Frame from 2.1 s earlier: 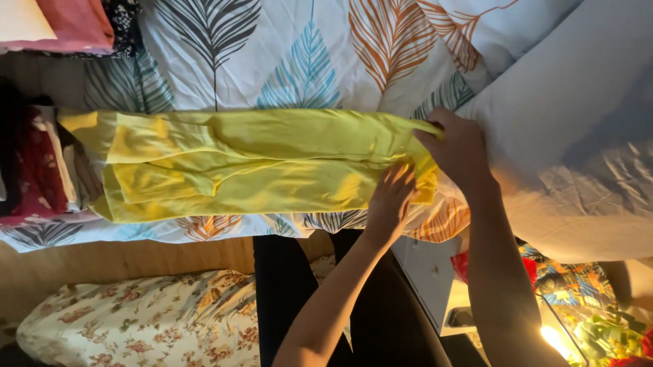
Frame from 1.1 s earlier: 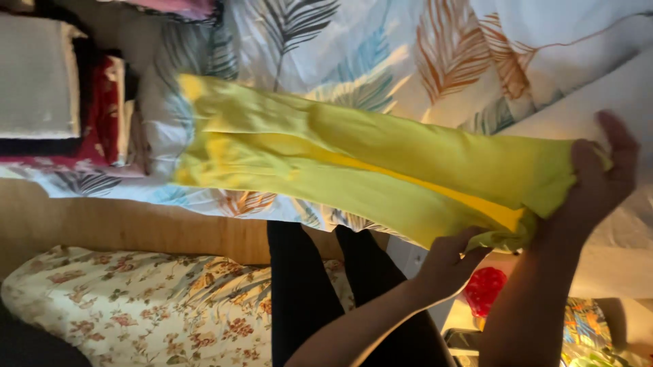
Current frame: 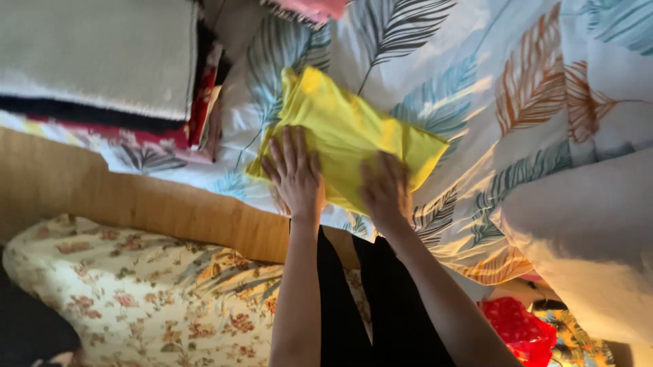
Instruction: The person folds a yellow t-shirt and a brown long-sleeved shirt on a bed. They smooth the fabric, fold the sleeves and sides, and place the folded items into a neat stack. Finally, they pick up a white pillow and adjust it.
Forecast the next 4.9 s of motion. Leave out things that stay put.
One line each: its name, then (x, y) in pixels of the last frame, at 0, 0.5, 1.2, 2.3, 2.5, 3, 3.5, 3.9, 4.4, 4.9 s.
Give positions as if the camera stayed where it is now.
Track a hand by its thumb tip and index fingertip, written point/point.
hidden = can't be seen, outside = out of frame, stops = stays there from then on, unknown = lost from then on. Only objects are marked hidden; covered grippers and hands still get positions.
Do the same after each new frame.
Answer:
yellow t-shirt: (345, 138) (346, 157) (511, 77) (443, 108) (491, 81) (407, 105) (427, 205) (587, 258) (206, 146) outside
left hand: (313, 153)/(297, 129) (452, 168)/(468, 136) (480, 151)/(478, 128) (418, 96)/(413, 95) (499, 65)/(486, 41) (382, 120)/(354, 113) (397, 257)/(341, 198) unknown
right hand: (360, 189)/(359, 165) (404, 222)/(409, 217) (593, 213)/(612, 197) (513, 143)/(503, 137) (607, 129)/(595, 114) (446, 155)/(444, 170) (536, 247)/(524, 241) unknown

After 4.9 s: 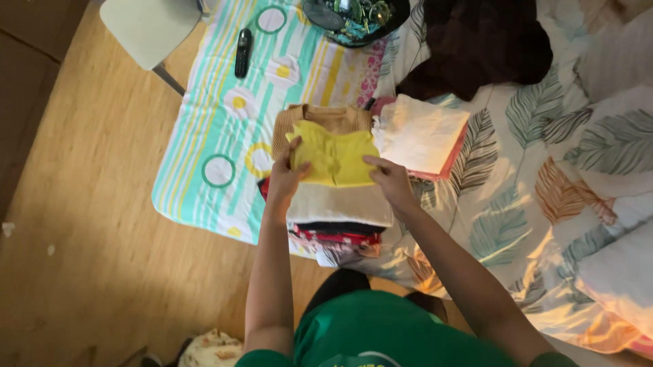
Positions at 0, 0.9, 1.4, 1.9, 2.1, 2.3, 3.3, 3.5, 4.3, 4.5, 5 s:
yellow t-shirt: (335, 156) (329, 123) stops
brown long-sleeved shirt: (480, 46) (480, 46) (480, 46) (480, 46) (480, 46) (479, 51) (601, 123) outside outside outside outside
left hand: (311, 167)/(301, 142) (394, 143)/(394, 131) (502, 137)/(504, 131) (532, 74)/(533, 71) (520, 73)/(520, 71) (515, 84)/(514, 83) (576, 168)/(592, 145) (625, 213)/(652, 193) outside outside/(641, 250) outside
right hand: (371, 177)/(365, 162) (394, 162)/(393, 155) (500, 157)/(496, 153) (533, 89)/(533, 89) (511, 80)/(523, 69) (499, 82)/(513, 71) outside outside outside outside outside

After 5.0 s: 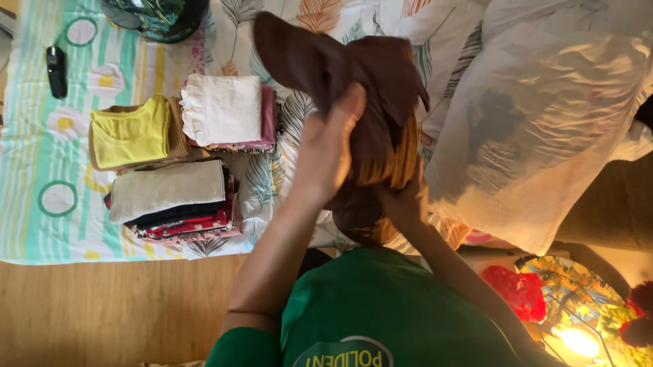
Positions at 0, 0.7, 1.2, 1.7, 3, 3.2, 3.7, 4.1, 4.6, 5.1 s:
brown long-sleeved shirt: (367, 117) (354, 174) (326, 154) (321, 154) (365, 179) (355, 181) (333, 186) (347, 167) (350, 176) (333, 156)
left hand: (351, 96)/(361, 111) (329, 154)/(318, 184) (286, 129)/(293, 126) (241, 132)/(255, 125) (333, 194)/(316, 167) (312, 187)/(305, 169) (318, 185)/(318, 159) (302, 193)/(292, 152) (346, 180)/(308, 151) (239, 158)/(229, 143)
right hand: (379, 182)/(407, 152) (401, 128)/(401, 121) (354, 187)/(364, 176) (410, 157)/(388, 144) (428, 133)/(421, 131) (418, 132)/(438, 120) (361, 183)/(367, 171) (384, 150)/(393, 142) (377, 148)/(375, 136) (414, 139)/(415, 122)

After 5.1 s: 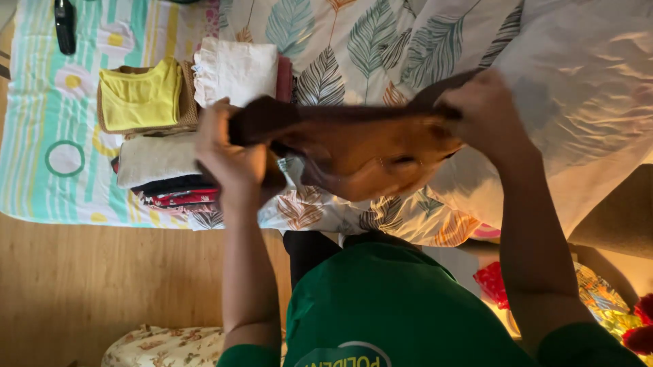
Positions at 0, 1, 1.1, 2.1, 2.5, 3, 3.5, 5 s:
brown long-sleeved shirt: (352, 143) (332, 158) (332, 155) (331, 163) (324, 158) (321, 158) (320, 153) (314, 152)
left hand: (253, 135)/(244, 117) (298, 222)/(296, 203) (297, 213)/(296, 195) (297, 186)/(295, 190) (310, 194)/(299, 202) (321, 178)/(312, 164) (293, 199)/(278, 199) (296, 185)/(286, 173)
right hand: (437, 132)/(441, 114) (387, 222)/(380, 213) (387, 216)/(384, 210) (407, 178)/(412, 178) (352, 179)/(362, 168) (359, 194)/(361, 178) (329, 192)/(326, 182) (371, 171)/(388, 163)

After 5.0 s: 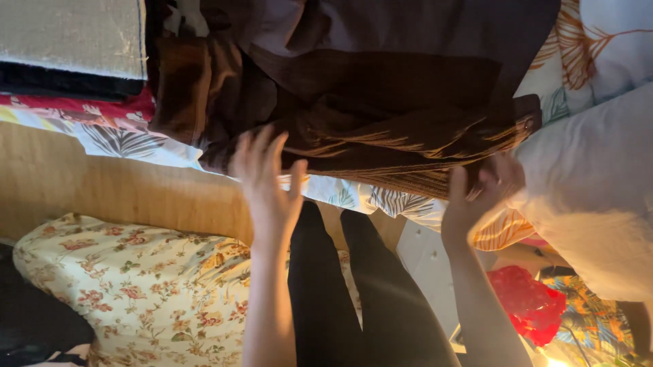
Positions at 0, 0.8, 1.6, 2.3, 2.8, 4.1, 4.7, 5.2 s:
brown long-sleeved shirt: (352, 92) (356, 87) (354, 106) (351, 97) (348, 96) (353, 130) (367, 119) (351, 100)
left hand: (300, 161)/(284, 136) (343, 132)/(302, 100) (309, 120)/(291, 110) (323, 156)/(306, 130) (285, 166)/(267, 174) (335, 133)/(323, 103) (332, 86)/(316, 57) outside
right hand: (463, 171)/(505, 161) (422, 177)/(439, 142) (503, 178)/(514, 175) (410, 158)/(424, 129) (422, 182)/(410, 176) (365, 148)/(369, 118) (426, 100)/(432, 83) (347, 45)/(341, 19)

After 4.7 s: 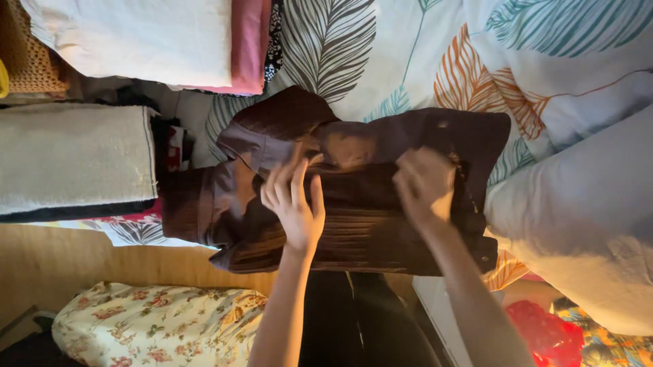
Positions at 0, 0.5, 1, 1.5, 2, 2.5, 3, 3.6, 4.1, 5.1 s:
brown long-sleeved shirt: (352, 194) (335, 175) (313, 145) (352, 185) (359, 188) (351, 210) (341, 215) (337, 217) (343, 211) (357, 209)
left hand: (318, 177)/(302, 160) (313, 111)/(287, 82) (288, 130)/(263, 83) (256, 131)/(258, 118) (237, 110)/(239, 110) (246, 200)/(246, 193) (263, 224)/(251, 200) (297, 238)/(277, 213) (249, 170)/(227, 167) (306, 155)/(308, 163)
right hand: (397, 175)/(400, 162) (329, 134)/(323, 112) (339, 134)/(317, 100) (444, 149)/(455, 96) (509, 160)/(508, 153) (476, 220)/(464, 194) (415, 184)/(422, 165) (473, 224)/(497, 202) (468, 237)/(496, 206) (475, 203)/(492, 179)

